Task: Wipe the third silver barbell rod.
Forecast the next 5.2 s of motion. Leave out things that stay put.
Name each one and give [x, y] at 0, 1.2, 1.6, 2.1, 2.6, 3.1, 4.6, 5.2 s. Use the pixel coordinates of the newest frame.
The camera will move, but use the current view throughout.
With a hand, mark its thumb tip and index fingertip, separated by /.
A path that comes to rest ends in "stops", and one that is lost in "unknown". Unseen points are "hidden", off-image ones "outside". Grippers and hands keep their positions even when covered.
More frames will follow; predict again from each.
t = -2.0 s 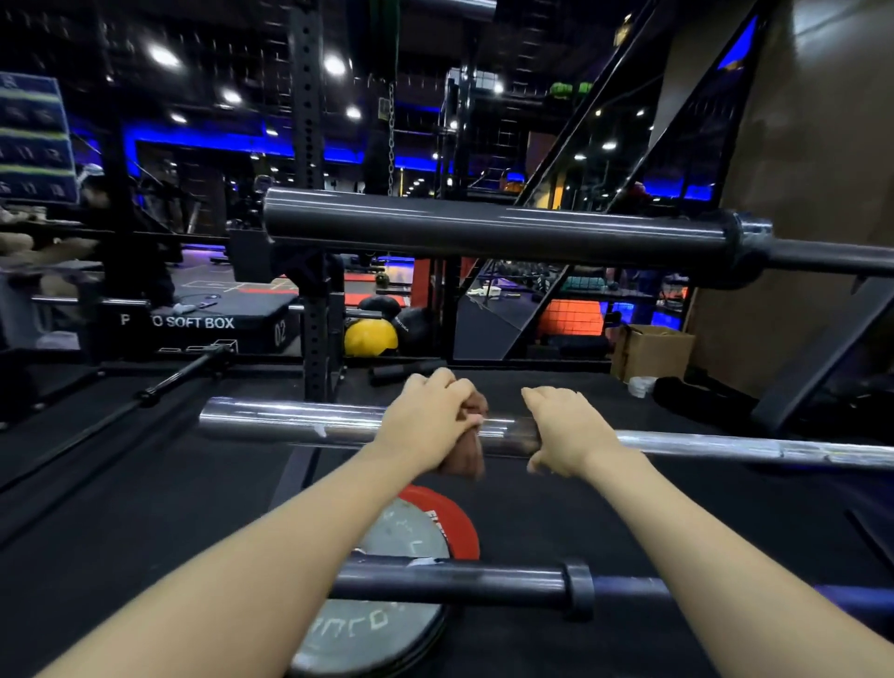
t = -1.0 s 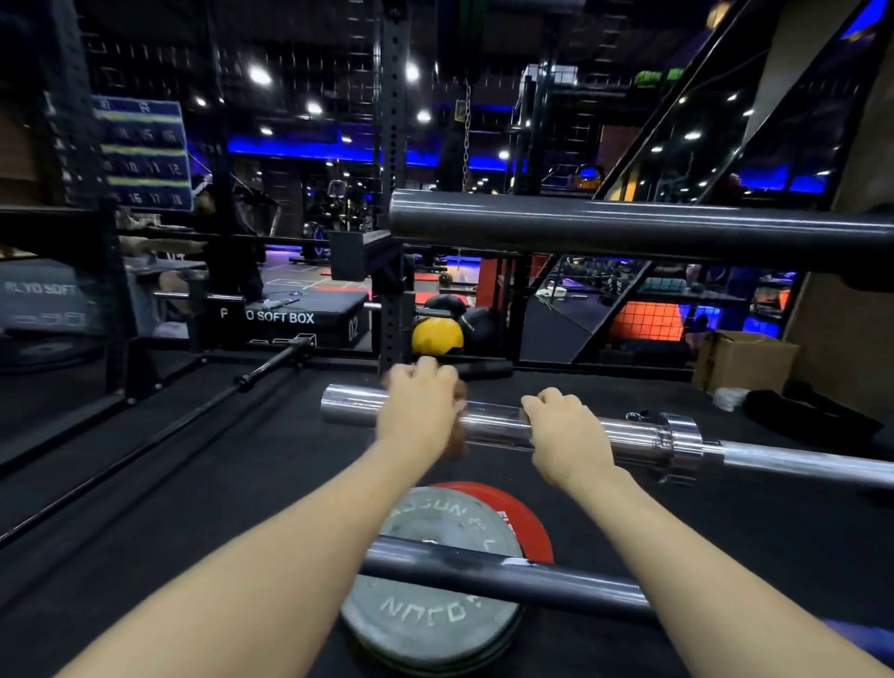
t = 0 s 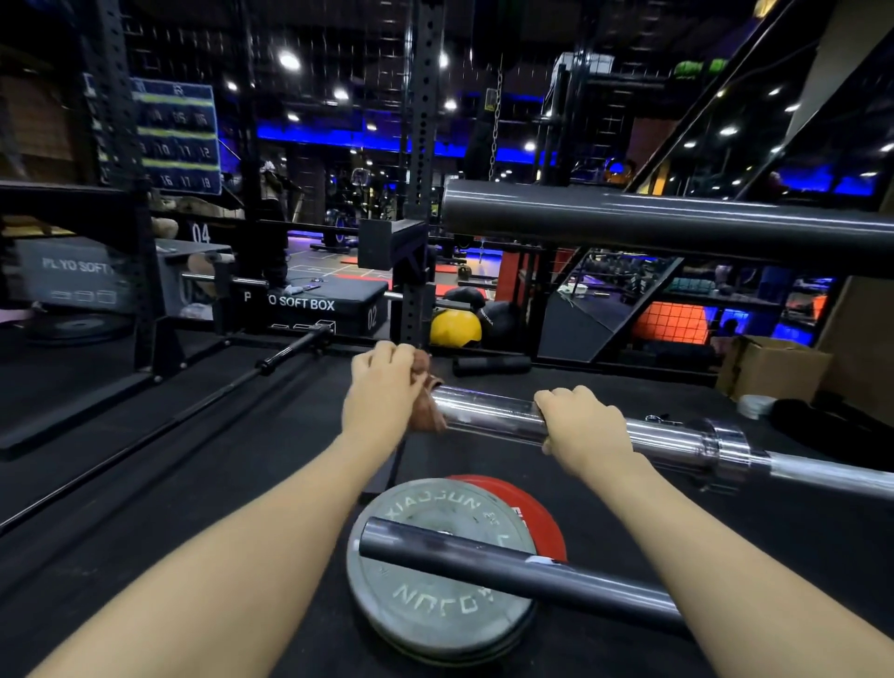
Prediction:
brown cloth: [423, 391] [634, 440] [700, 444] [711, 448] [649, 430] [671, 431] [674, 445] [571, 422]
left hand: [420, 371]/[408, 351] [630, 465]/[641, 422] [692, 476]/[705, 418] [701, 447]/[709, 421] [684, 441]/[644, 395] [663, 492]/[691, 461] [669, 458]/[683, 427] [573, 430]/[578, 404]
right hand: [554, 429]/[547, 406] [683, 482]/[692, 410] [710, 500]/[719, 450] [697, 474]/[689, 416] [705, 495]/[732, 456] [703, 499]/[719, 453] [697, 496]/[688, 425] [598, 454]/[596, 403]

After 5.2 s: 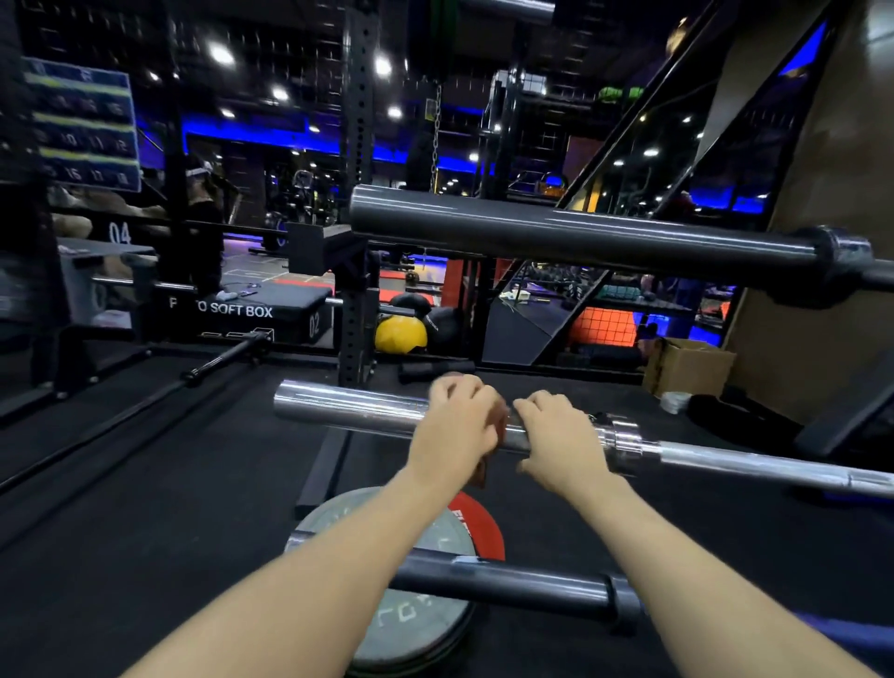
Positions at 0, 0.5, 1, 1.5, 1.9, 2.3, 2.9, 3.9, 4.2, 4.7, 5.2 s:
brown cloth: [489, 422] [344, 410] [339, 410] [400, 415] [444, 416] [465, 430] [591, 450] [554, 450] [556, 445] [495, 436] [427, 424]
left hand: [491, 430]/[496, 405] [338, 389]/[341, 375] [330, 393]/[334, 368] [380, 443]/[392, 407] [447, 456]/[457, 417] [458, 440]/[464, 405] [595, 459]/[602, 418] [562, 438]/[568, 409] [564, 439]/[570, 411] [489, 431]/[493, 403] [425, 411]/[427, 387]
right hand: [516, 452]/[515, 404] [487, 427]/[473, 406] [486, 424]/[475, 408] [488, 425]/[478, 408] [484, 421]/[477, 403] [570, 477]/[584, 417] [609, 488]/[619, 433] [611, 493]/[622, 444] [605, 466]/[602, 423] [599, 455]/[589, 411] [500, 429]/[489, 404]

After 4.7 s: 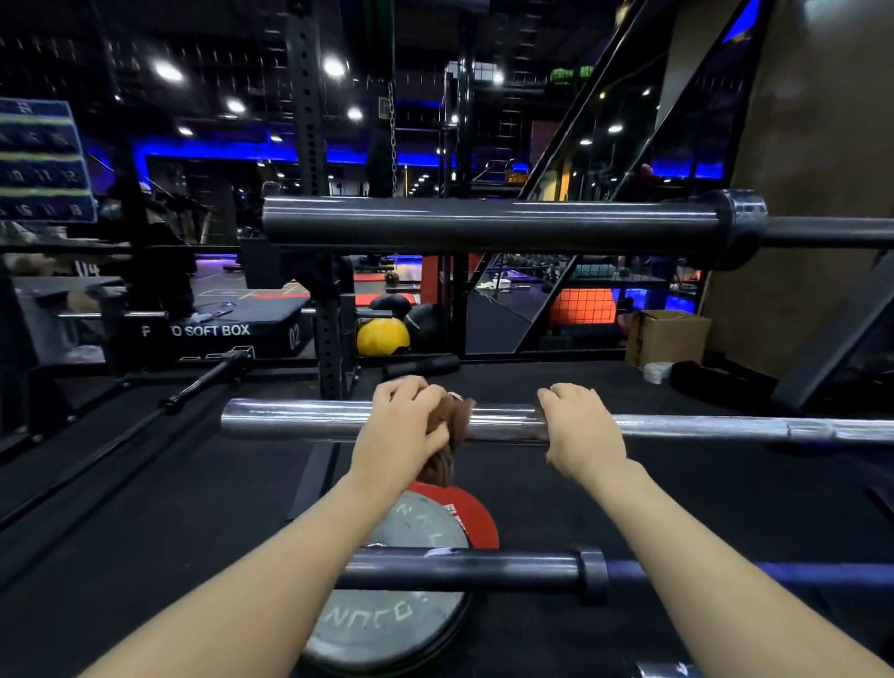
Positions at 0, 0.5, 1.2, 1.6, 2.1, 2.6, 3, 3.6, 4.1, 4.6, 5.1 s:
brown cloth: [448, 429] [382, 425] [284, 426] [317, 419] [268, 432] [382, 383] [476, 385] [521, 414] [463, 416] [448, 412] [430, 411]
left hand: [442, 425]/[444, 397] [377, 412]/[379, 389] [274, 413]/[276, 389] [305, 465]/[317, 419] [261, 416]/[271, 387] [367, 349]/[357, 329] [448, 356]/[491, 355] [441, 448]/[433, 384] [419, 445]/[420, 396] [420, 444]/[414, 410] [412, 436]/[413, 404]
right hand: [553, 435]/[540, 393] [453, 422]/[441, 398] [403, 421]/[388, 399] [402, 420]/[387, 397] [394, 428]/[382, 400] [411, 402]/[394, 441] [470, 345]/[459, 349] [500, 440]/[509, 374] [455, 427]/[459, 379] [447, 451]/[456, 410] [424, 425]/[435, 390]

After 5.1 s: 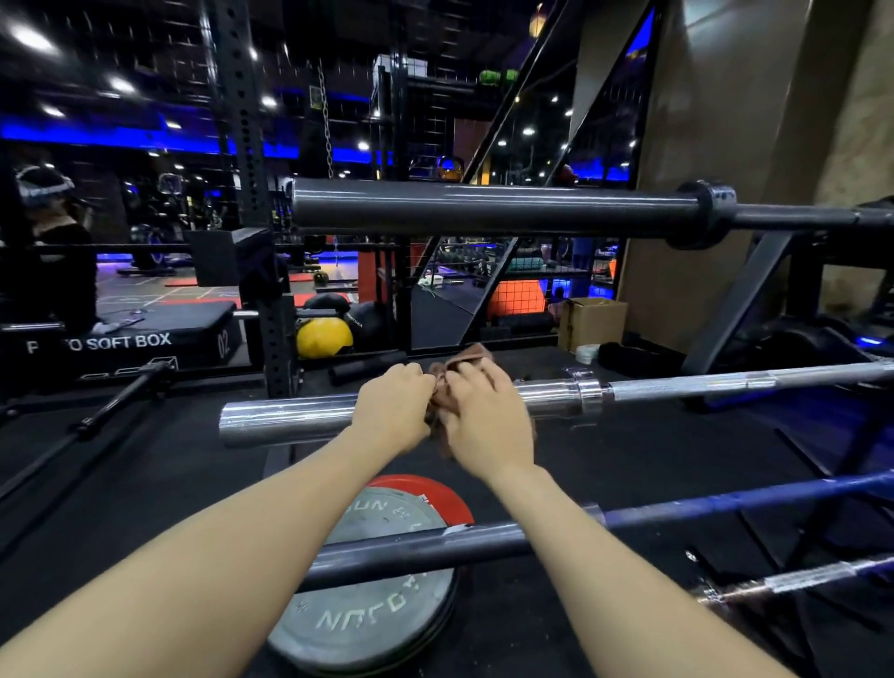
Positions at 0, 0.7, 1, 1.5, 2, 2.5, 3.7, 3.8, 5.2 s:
brown cloth: [450, 390] [463, 389] [417, 395] [438, 393] [239, 409] [372, 396] [469, 400] [504, 400] [538, 394]
left hand: [432, 417]/[427, 386] [314, 393]/[313, 374] [252, 400]/[224, 412] [217, 418]/[236, 419] [210, 427]/[233, 427] [225, 428]/[238, 409] [383, 435]/[370, 372] [416, 444]/[406, 377] [433, 442]/[437, 376]
right hand: [447, 404]/[450, 370] [466, 394]/[459, 368] [420, 393]/[423, 374] [437, 389]/[449, 364] [238, 436]/[213, 386] [377, 462]/[369, 418] [479, 434]/[468, 409] [512, 432]/[503, 407] [544, 408]/[542, 383]

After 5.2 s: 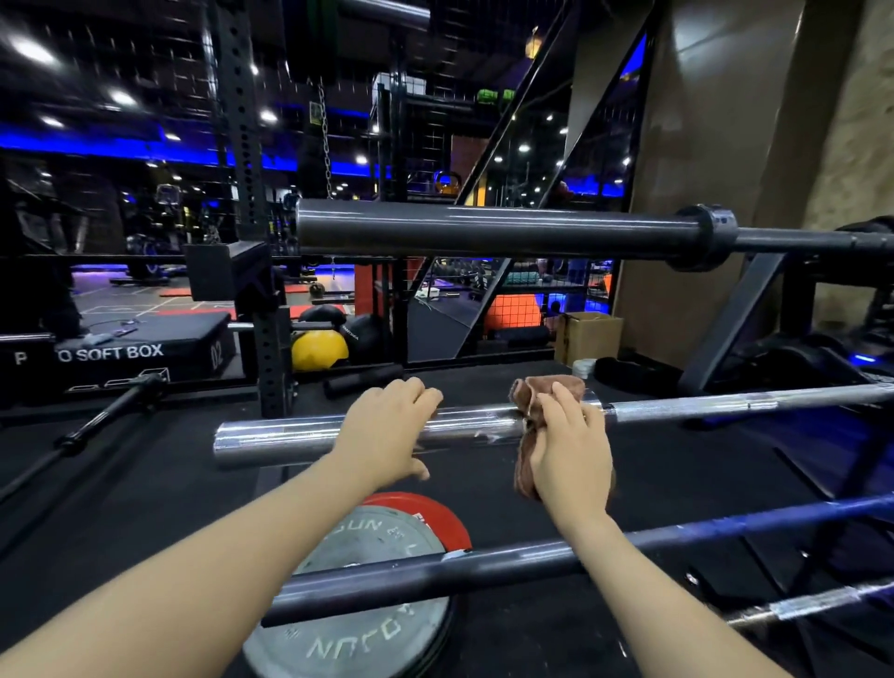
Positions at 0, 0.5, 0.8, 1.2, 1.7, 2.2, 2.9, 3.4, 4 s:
brown cloth: [539, 417] [542, 419] [470, 432] [496, 428] [462, 429] [464, 428] [509, 427] [335, 447] [305, 450]
left hand: [432, 467]/[436, 398] [419, 452]/[416, 423] [420, 456]/[403, 426] [423, 460]/[401, 427] [425, 458]/[402, 425] [425, 458]/[403, 428] [319, 401]/[314, 370] [233, 428]/[214, 431] [212, 433]/[217, 436]
right hand: [546, 431]/[543, 406] [549, 423]/[545, 398] [461, 405]/[457, 409] [498, 409]/[493, 411] [457, 392]/[457, 395] [460, 392]/[458, 399] [506, 393]/[510, 390] [330, 413]/[335, 412] [306, 407]/[313, 413]

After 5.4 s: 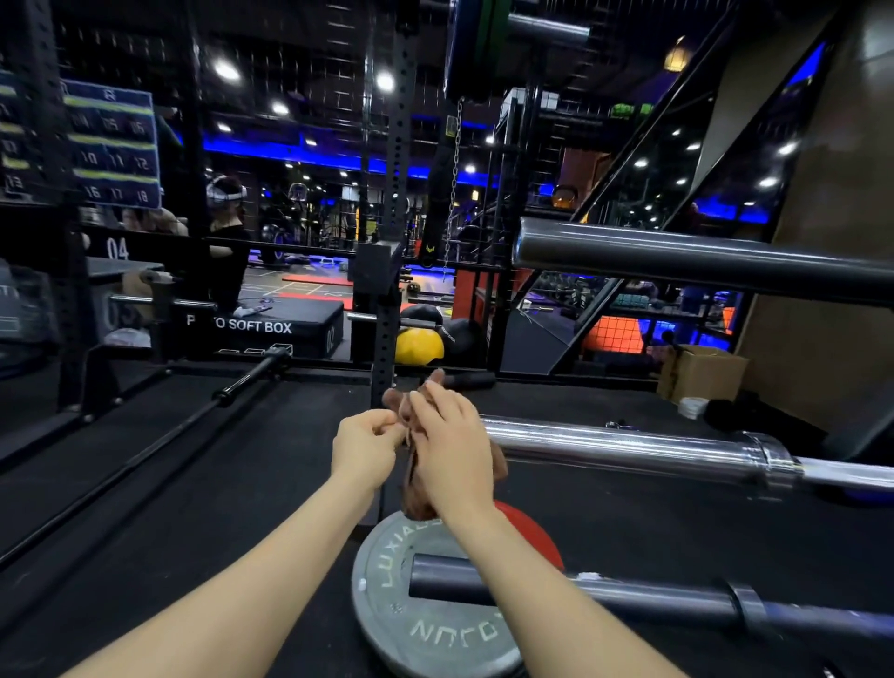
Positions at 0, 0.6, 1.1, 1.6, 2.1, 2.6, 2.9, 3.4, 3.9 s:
brown cloth: [425, 439] [434, 438] [457, 441] [426, 439] [565, 464] [675, 555] [707, 589] [730, 498] [690, 437]
left hand: [402, 427]/[412, 430] [397, 428]/[414, 424] [407, 421]/[414, 415] [395, 404]/[414, 420] [427, 434]/[409, 411] [620, 495]/[612, 525] [683, 537]/[679, 530] [687, 466]/[642, 447] [564, 468]/[557, 409]
right hand: [413, 437]/[409, 409] [442, 452]/[422, 432] [477, 453]/[455, 420] [421, 458]/[402, 417] [570, 488]/[551, 465] [665, 535]/[658, 489] [686, 576]/[689, 490] [759, 508]/[776, 494] [676, 454]/[693, 435]

